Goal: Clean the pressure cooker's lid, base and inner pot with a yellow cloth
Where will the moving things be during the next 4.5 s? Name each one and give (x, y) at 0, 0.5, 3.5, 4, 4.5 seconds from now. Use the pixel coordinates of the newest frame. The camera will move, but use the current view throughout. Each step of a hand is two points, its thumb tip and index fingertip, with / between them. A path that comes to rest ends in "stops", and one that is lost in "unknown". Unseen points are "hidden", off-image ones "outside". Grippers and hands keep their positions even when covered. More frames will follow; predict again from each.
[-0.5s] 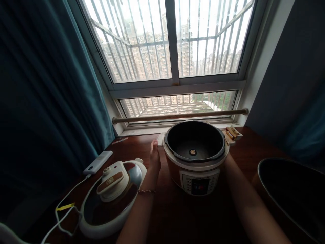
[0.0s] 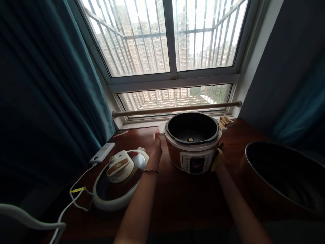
yellow cloth: hidden (207, 160) (225, 132) (231, 153) (239, 186)

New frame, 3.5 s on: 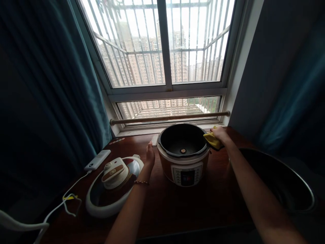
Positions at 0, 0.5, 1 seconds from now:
yellow cloth: (213, 140) (216, 158) (221, 187)

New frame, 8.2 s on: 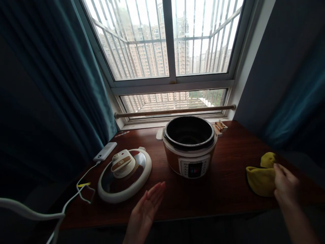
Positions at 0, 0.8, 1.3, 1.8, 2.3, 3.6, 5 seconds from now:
yellow cloth: (262, 178) (246, 174) (238, 173) (241, 178) stops
pressure cooker lid: (124, 174) (124, 172) (125, 173) (121, 151) (181, 129) (191, 130) (189, 133)
left hand: (148, 191)/(158, 185) (130, 165)/(126, 158) (130, 159)/(123, 159) (113, 138)/(103, 135) (182, 118)/(180, 108) (196, 121)/(195, 114) (196, 120)/(193, 116)

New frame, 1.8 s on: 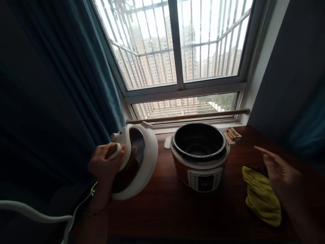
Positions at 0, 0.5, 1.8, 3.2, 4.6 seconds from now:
pressure cooker lid: (131, 160) (190, 139) (201, 138) (198, 141) (198, 139)
pressure cooker base: (200, 161) (200, 161) (200, 161) (200, 161) (200, 171)
left hand: (124, 147)/(115, 144) (190, 128)/(188, 117) (206, 129)/(204, 121) (206, 128)/(203, 123) (166, 136)/(168, 138)

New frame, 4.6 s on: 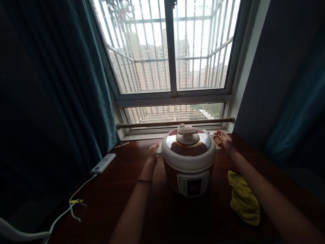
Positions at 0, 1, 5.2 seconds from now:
left hand: (158, 142)/(160, 143) (158, 142)/(161, 144) (173, 214)/(175, 214)
right hand: (219, 132)/(216, 132) (225, 129)/(220, 133) (240, 172)/(241, 169)

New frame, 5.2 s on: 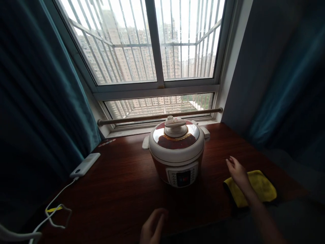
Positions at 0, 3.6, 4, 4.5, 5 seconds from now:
yellow cloth: (252, 188) (252, 188) (252, 188) (243, 186) (240, 190)
pressure cooker lid: (176, 138) (225, 128) stops
pressure cooker base: (178, 167) (222, 150) stops
left hand: (163, 209)/(165, 208) (163, 170)/(167, 165) (161, 172)/(165, 167) (162, 173)/(167, 168) (162, 174)/(161, 166)
right hand: (226, 159)/(227, 156) (221, 160)/(244, 156) (228, 168)/(244, 163) (220, 183)/(225, 178) (160, 182)/(160, 167)

